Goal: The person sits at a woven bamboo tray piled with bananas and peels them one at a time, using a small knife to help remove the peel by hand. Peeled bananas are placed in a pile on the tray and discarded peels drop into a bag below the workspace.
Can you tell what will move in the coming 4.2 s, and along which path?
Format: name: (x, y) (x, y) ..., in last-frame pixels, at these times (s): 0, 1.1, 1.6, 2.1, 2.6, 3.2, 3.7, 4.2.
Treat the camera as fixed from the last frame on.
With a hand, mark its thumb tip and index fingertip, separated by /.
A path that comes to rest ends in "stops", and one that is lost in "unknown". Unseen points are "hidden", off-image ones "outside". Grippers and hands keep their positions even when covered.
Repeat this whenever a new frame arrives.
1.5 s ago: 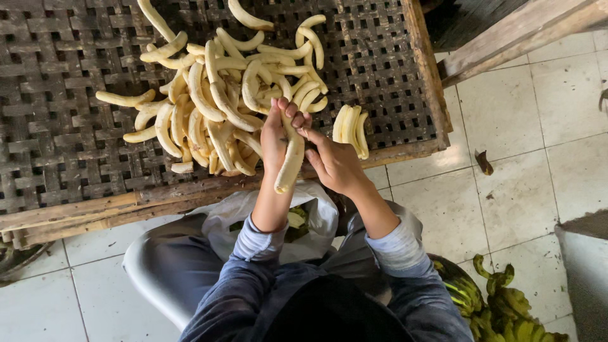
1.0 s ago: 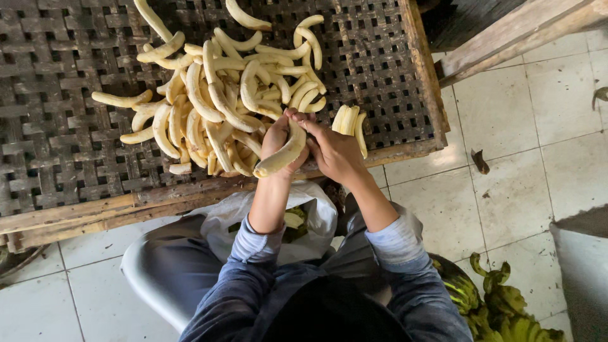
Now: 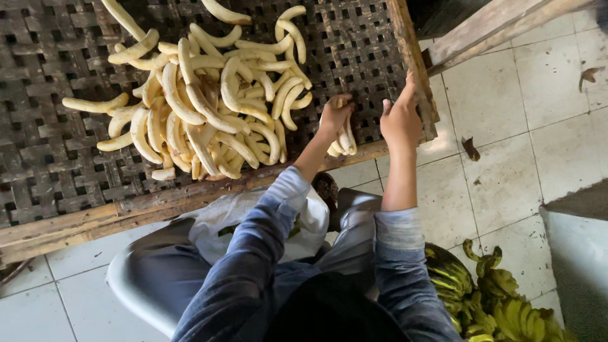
small knife with teal handle: hidden (340, 81) (286, 143) (297, 144) (306, 143) hidden hidden hidden
peeled banana: (185, 61) (190, 42) (257, 83) (261, 90) (275, 111) (285, 128) (291, 138) (291, 141)
left hand: (360, 95)/(355, 84) (203, 46)/(157, 16) (222, 72)/(231, 44) (231, 77)/(239, 50) (223, 86)/(244, 57) (239, 90)/(253, 86) (262, 92)/(273, 95) (286, 99)/(297, 95)
right hand: (388, 101)/(413, 73) (343, 95)/(354, 66) (299, 150)/(297, 125) (304, 149)/(299, 130) (314, 151)/(311, 132) (305, 141)/(300, 119) (303, 130)/(301, 107) (310, 118)/(310, 98)

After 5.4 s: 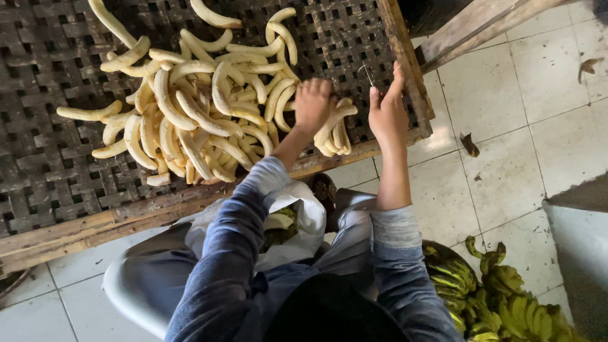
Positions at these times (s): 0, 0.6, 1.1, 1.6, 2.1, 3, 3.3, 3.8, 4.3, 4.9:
small knife with teal handle: (369, 78) (348, 78) (285, 134) (276, 143) hidden hidden hidden (354, 94) (346, 90) (339, 89)
peeled banana: (219, 87) (226, 86) (233, 85) (229, 92) (260, 102) (292, 128) (296, 136) (315, 123) (304, 133) (304, 133)
left hand: (340, 94)/(329, 78) (230, 69)/(229, 51) (203, 62)/(189, 35) (185, 72)/(189, 52) (229, 74)/(237, 60) (278, 98)/(290, 87) (287, 103)/(301, 96) (312, 103)/(307, 92) (293, 47)/(271, 30) (286, 47)/(265, 28)
right hand: (374, 89)/(399, 63) (353, 89)/(375, 61) (292, 139)/(292, 111) (289, 151)/(281, 131) (294, 141)/(291, 119) (301, 118)/(298, 97) (306, 117)/(305, 97) (358, 106)/(368, 76) (352, 103)/(365, 71) (345, 101)/(359, 72)

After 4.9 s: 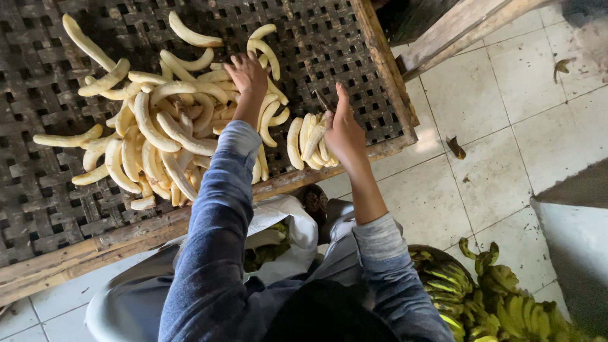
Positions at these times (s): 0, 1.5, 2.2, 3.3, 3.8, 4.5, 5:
small knife with teal handle: (323, 102) (287, 130) (278, 122) hidden (345, 107) (336, 99) (277, 102)
peeled banana: (226, 66) (260, 83) (258, 97) (281, 145) (296, 144) (297, 128) (297, 128)
peeled banana: (148, 126) (148, 126) (148, 126) (148, 126) (148, 126) (144, 130) (149, 108)
left hand: (269, 62)/(247, 45) (227, 58)/(245, 45) (226, 70)/(241, 66) (279, 108)/(290, 105) (313, 112)/(322, 102) (174, 72)/(151, 75) (146, 99)/(127, 81)
right hand: (329, 113)/(342, 84) (298, 136)/(293, 113) (287, 133)/(283, 111) (300, 126)/(301, 105) (343, 108)/(358, 80) (342, 109)/(359, 79) (287, 116)/(294, 86)

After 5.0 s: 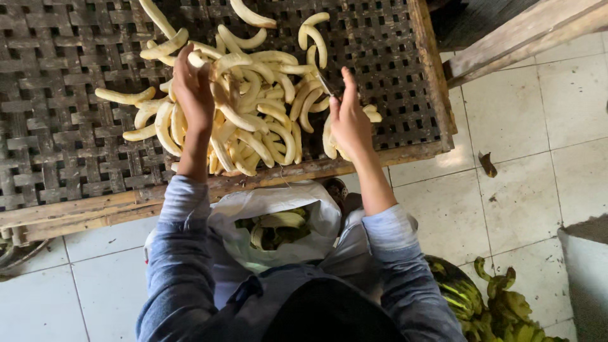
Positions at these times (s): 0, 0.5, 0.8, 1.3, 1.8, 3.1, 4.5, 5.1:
small knife with teal handle: (327, 86) (286, 111) (280, 112) (285, 123) (373, 121) (256, 157) hidden (304, 115)
peeled banana: (208, 76) (257, 115) (257, 113) (249, 110) (225, 112) (204, 116) (282, 152) (286, 150)
left hand: (204, 69)/(191, 49) (234, 89)/(259, 73) (242, 95)/(258, 81) (243, 94)/(243, 81) (209, 92)/(205, 70) (174, 90)/(185, 76) (277, 121)/(287, 116) (291, 117)/(302, 112)
right hand: (334, 102)/(346, 73) (272, 116)/(277, 100) (269, 117)/(279, 110) (275, 129)/(283, 126) (413, 75)/(378, 72) (257, 163)/(255, 139) (291, 141)/(286, 120) (305, 125)/(316, 101)

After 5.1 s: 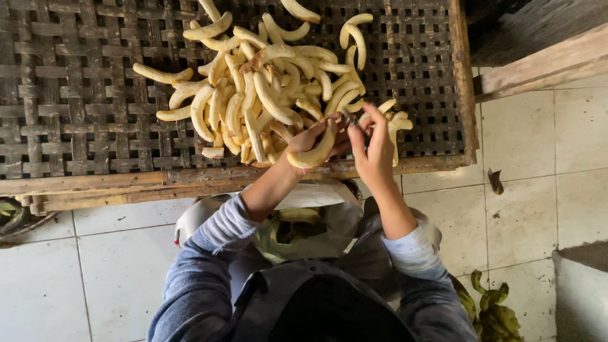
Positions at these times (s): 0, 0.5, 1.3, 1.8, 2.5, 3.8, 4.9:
small knife with teal handle: (350, 119) (322, 164) (430, 118) hidden hidden hidden (306, 166)
peeled banana: (320, 149) (313, 137) (315, 151) (388, 134) (385, 122) stops
peeled banana: (269, 101) (269, 101) (269, 101) (269, 101) (251, 89) (302, 115) (268, 125)
left hand: (328, 118)/(340, 114) (314, 111)/(325, 106) (328, 125)/(342, 130) (409, 110)/(400, 81) (288, 125)/(286, 105) (277, 95)/(283, 80) (224, 97)/(262, 92)
right hand: (350, 128)/(364, 106) (313, 158)/(319, 152) (407, 118)/(406, 120) (527, 156)/(530, 166) (514, 159)/(538, 163) (455, 145)/(505, 137) (313, 172)/(311, 148)

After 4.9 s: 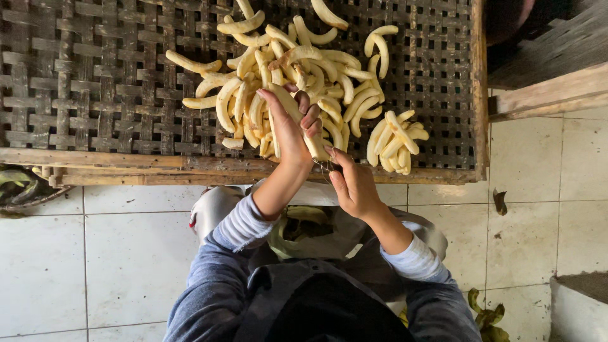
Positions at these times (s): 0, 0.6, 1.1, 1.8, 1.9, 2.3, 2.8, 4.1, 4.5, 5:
small knife with teal handle: (327, 165) (329, 157) hidden hidden hidden hidden (331, 166) (517, 119) (514, 126) (404, 104)
peeled banana: (300, 122) (310, 131) (321, 136) (317, 149) (316, 150) (322, 151) (313, 157) (412, 124) (440, 115) (440, 115)
left hand: (258, 92)/(294, 91) (279, 94)/(293, 83) (292, 100)/(303, 90) (309, 103)/(312, 112) (315, 105)/(316, 113) (326, 109)/(349, 104) (326, 111)/(351, 114) (411, 96)/(413, 95) (330, 114)/(316, 89) (279, 134)/(262, 114)
right hand: (333, 173)/(334, 149) (334, 169)/(333, 146) (335, 151)/(334, 127) (333, 146)/(330, 123) (333, 145)/(331, 123) (344, 128)/(349, 106) (315, 173)/(318, 149) (495, 116)/(499, 121) (498, 134)/(515, 119) (400, 112)/(411, 98)

